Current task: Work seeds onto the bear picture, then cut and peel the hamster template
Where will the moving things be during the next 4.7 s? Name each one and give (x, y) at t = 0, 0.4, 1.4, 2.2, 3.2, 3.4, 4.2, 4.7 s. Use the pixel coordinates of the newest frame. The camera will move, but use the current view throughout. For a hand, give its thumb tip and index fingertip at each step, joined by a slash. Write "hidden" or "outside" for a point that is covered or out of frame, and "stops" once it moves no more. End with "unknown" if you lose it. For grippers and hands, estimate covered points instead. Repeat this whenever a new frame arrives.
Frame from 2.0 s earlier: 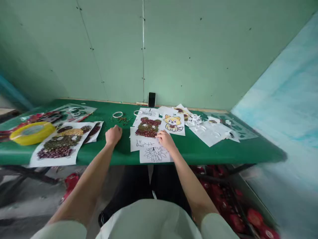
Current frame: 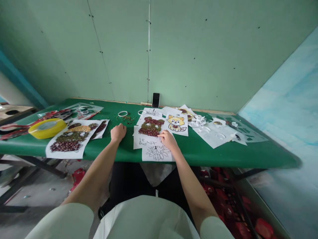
left hand: (124, 126)/(123, 129) (124, 126)/(123, 129) (123, 126)/(123, 129) (129, 123)/(128, 121) (132, 123)/(132, 124) (133, 123)/(133, 125) (140, 129)/(141, 131) (140, 130)/(141, 133)
right hand: (162, 136)/(156, 137) (162, 136)/(156, 136) (177, 136)/(174, 131) (178, 138)/(179, 133) (178, 138)/(178, 134) (178, 138)/(178, 134) stops

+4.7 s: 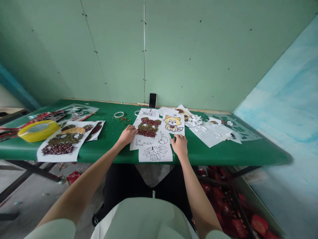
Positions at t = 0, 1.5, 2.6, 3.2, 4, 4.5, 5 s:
left hand: (137, 131)/(138, 134) (125, 123)/(124, 124) (122, 119)/(122, 119) (123, 120)/(123, 121) (127, 120)/(128, 121) (137, 128)/(138, 129) (137, 130)/(137, 132)

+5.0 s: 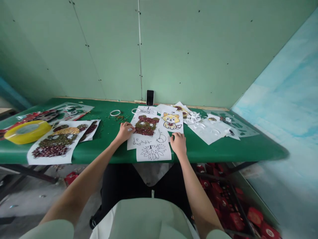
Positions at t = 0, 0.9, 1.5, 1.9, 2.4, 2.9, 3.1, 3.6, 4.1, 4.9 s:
left hand: (134, 129)/(134, 131) (127, 130)/(134, 131) (128, 131)/(137, 130) (129, 132)/(135, 133) (129, 131)/(136, 132) (130, 131)/(136, 132) (128, 129)/(133, 126) (122, 122)/(123, 119) stops

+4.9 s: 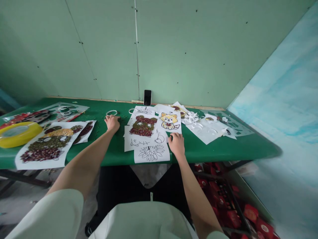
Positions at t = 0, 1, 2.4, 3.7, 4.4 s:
left hand: (118, 120)/(120, 118) (122, 119)/(122, 119) (150, 131)/(149, 133) (145, 134)/(151, 133) (146, 134)/(151, 134)

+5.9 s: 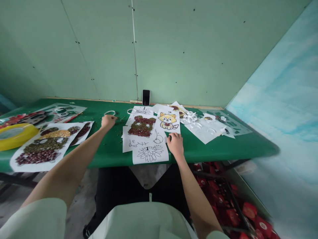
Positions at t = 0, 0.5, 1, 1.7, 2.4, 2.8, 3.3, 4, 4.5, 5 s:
left hand: (116, 118)/(116, 119) (120, 119)/(120, 120) (121, 120)/(121, 121) (133, 125)/(132, 126) (134, 127)/(138, 129) (129, 130)/(138, 131) (130, 130)/(138, 129) (128, 129)/(134, 129) (113, 126)/(115, 125) (111, 128)/(112, 124)

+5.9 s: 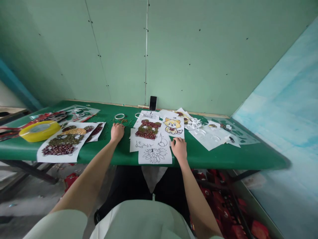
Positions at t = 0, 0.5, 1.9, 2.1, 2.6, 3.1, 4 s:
red and green seed bear picture: (148, 129) (148, 129) (148, 129) (148, 129) (148, 129) (147, 129) (169, 143)
right hand: (174, 141)/(172, 140) (174, 141)/(172, 140) (174, 140)/(171, 140) (170, 141)/(168, 140) (160, 142)/(161, 142) (150, 134)/(152, 136) (180, 155)/(185, 154)

